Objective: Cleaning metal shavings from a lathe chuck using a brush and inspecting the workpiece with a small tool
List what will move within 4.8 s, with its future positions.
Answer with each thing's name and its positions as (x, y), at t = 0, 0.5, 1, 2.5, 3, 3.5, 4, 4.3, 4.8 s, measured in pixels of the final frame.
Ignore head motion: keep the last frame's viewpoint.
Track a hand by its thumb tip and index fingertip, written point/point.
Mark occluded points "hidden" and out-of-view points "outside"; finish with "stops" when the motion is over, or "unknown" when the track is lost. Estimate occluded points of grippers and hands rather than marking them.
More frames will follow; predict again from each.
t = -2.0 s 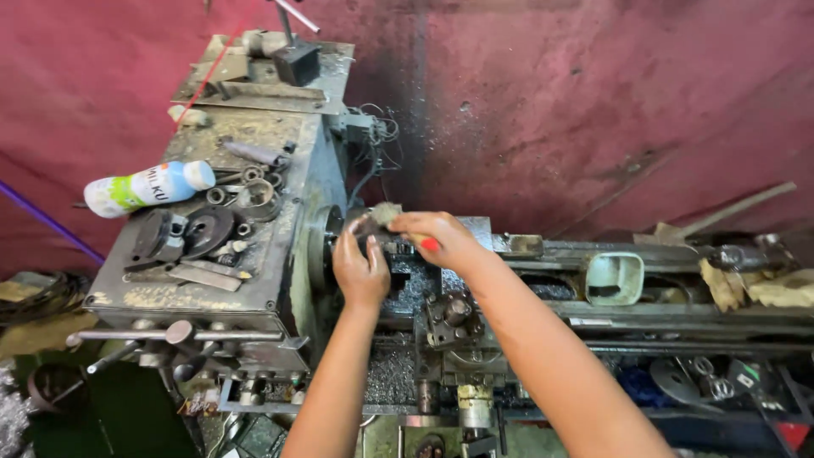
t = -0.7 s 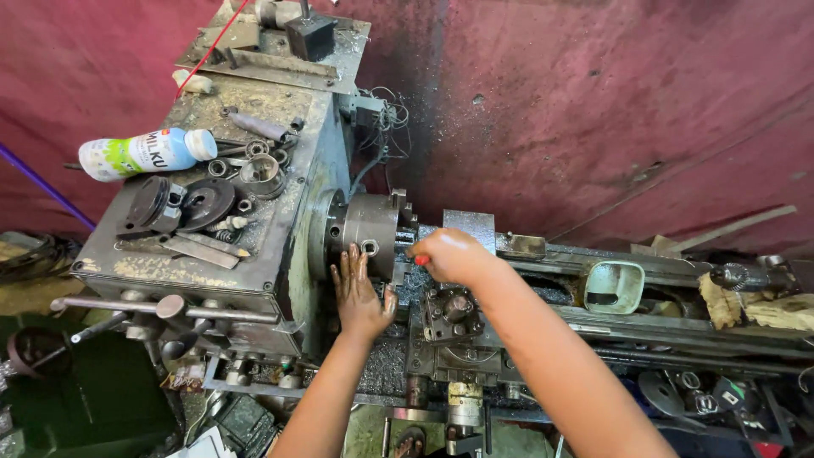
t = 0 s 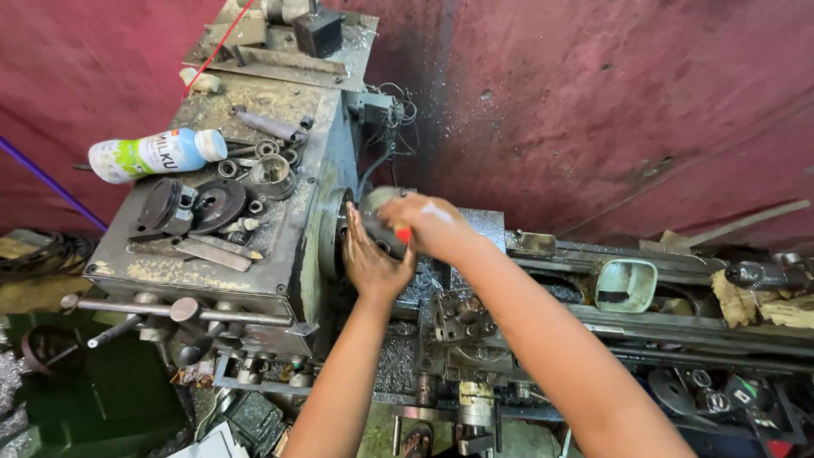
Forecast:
wooden brush with red-tipped handle: (392, 218) (446, 161) (439, 167) (460, 172) (446, 168) (392, 211) (408, 197) (386, 201) (460, 162)
left hand: (410, 241)/(355, 214) (410, 246)/(381, 206) (422, 218)/(393, 174) (418, 216)/(406, 191) (424, 208)/(407, 194) (418, 259)/(400, 253) (407, 306)/(401, 293) (426, 285)/(420, 272) (408, 206)/(396, 175)
right hand: (398, 232)/(383, 223) (435, 158)/(434, 153) (433, 170)/(432, 169) (459, 166)/(464, 175) (441, 165)/(444, 165) (379, 217)/(378, 216) (393, 204)/(391, 201) (383, 206)/(379, 203) (453, 159)/(454, 160)

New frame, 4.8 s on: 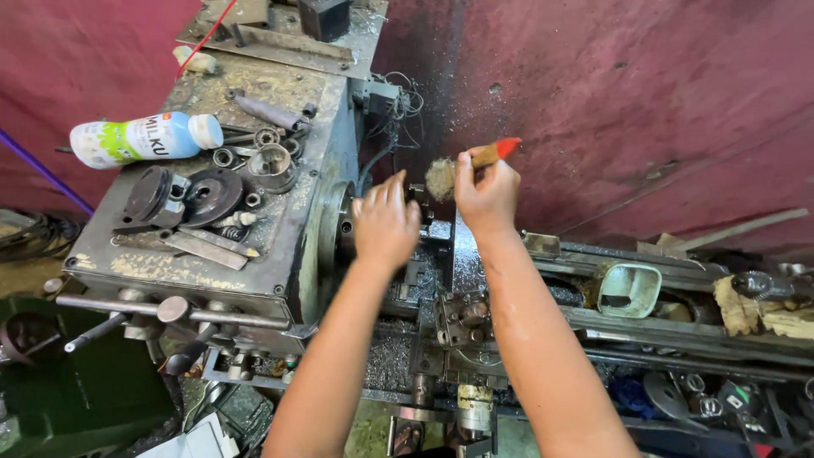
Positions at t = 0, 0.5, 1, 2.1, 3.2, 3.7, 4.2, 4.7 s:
wooden brush with red-tipped handle: (472, 160) (463, 164) (456, 170) (425, 193) (457, 175) (457, 176) (446, 178) (433, 188)
left hand: (414, 205)/(402, 172) (409, 177)/(407, 192) (412, 176)/(406, 192) (380, 167)/(413, 183) (385, 165)/(413, 181) (422, 212)/(414, 184) (419, 217)/(415, 189) (413, 288)/(402, 272)
right hand: (464, 157)/(465, 159) (459, 161)/(459, 167) (452, 167)/(454, 176) (402, 198)/(430, 215) (442, 170)/(441, 168) (445, 174)/(452, 183) (440, 173)/(446, 181) (418, 187)/(418, 194)

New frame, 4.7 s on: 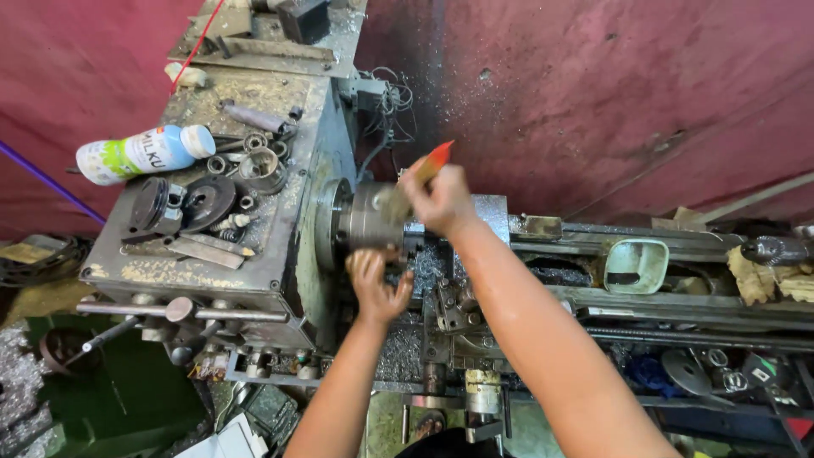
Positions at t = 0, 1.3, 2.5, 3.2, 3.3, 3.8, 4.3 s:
wooden brush with red-tipped handle: (418, 177) (367, 229) (392, 186) (414, 194) (415, 187) (375, 210) (437, 161)
left hand: (409, 276)/(398, 262) (429, 263)/(437, 257) (437, 236)/(424, 220) (409, 294)/(412, 283) (392, 287)/(393, 274) (393, 290)/(383, 277) (413, 213)/(387, 188)
right hand: (404, 177)/(405, 184) (357, 238)/(360, 241) (382, 194)/(381, 186) (398, 207)/(398, 200) (405, 192)/(402, 190) (372, 228)/(361, 222) (429, 153)/(424, 151)

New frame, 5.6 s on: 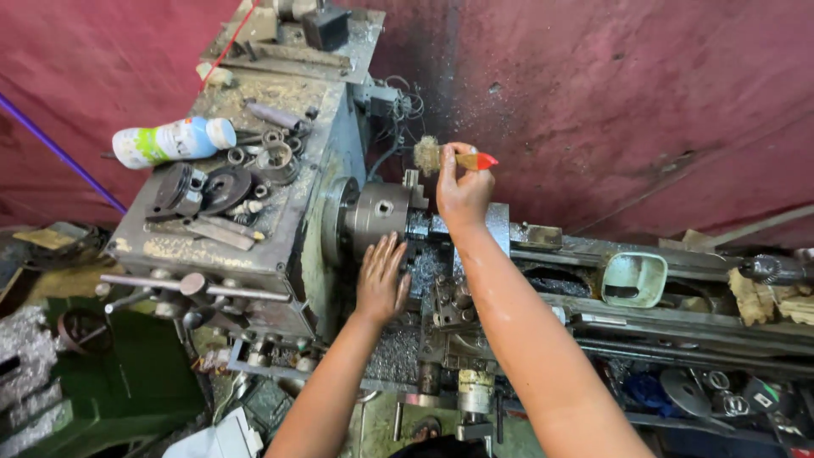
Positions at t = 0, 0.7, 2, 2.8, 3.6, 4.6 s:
wooden brush with red-tipped handle: (455, 159) (431, 179) (396, 226) (391, 235) (442, 164) (435, 200)
left hand: (408, 274)/(406, 245) (359, 172)/(363, 160) (364, 247)/(374, 245) (410, 181)/(415, 175) (386, 154)/(393, 153) (404, 150)/(407, 175)
right hand: (449, 151)/(445, 150) (424, 171)/(422, 176) (383, 232)/(386, 230) (379, 250)/(380, 243) (429, 157)/(430, 155) (425, 195)/(435, 205)

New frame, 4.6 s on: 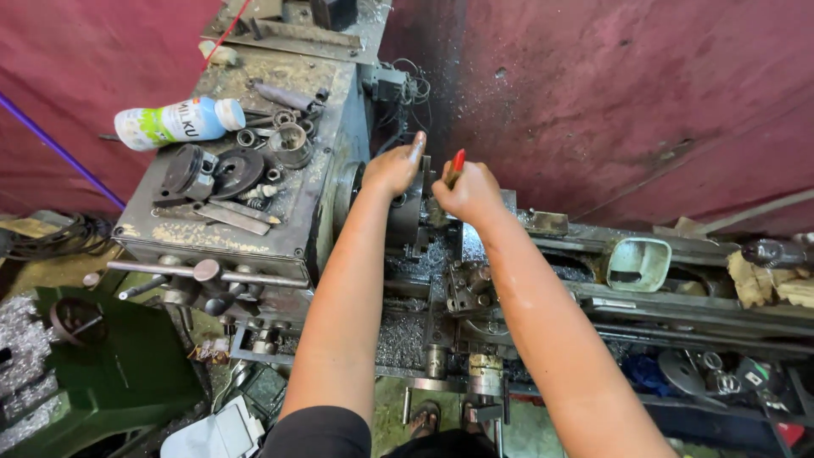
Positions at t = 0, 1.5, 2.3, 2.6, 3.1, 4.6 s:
wooden brush with red-tipped handle: (449, 184) (479, 155) (473, 174) (464, 204) (480, 181) (461, 170)
right hand: (439, 179)/(448, 190) (467, 153)/(463, 148) (468, 171)/(465, 168) (457, 204)/(454, 203) (477, 180)/(472, 179) (457, 168)/(452, 166)

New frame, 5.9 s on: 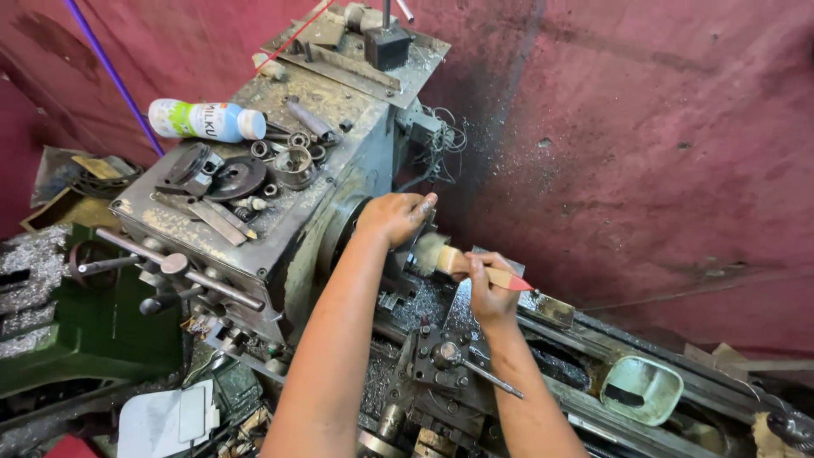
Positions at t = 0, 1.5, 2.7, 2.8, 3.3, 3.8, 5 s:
wooden brush with red-tipped handle: (471, 266) (457, 262) (465, 250) (469, 249) (471, 249) (476, 245) (464, 257)
right hand: (477, 257)/(468, 260) (445, 249)/(451, 259) (454, 241)/(456, 253) (459, 240)/(461, 250) (456, 235)/(453, 247) (474, 232)/(469, 239) (448, 249)/(447, 255)

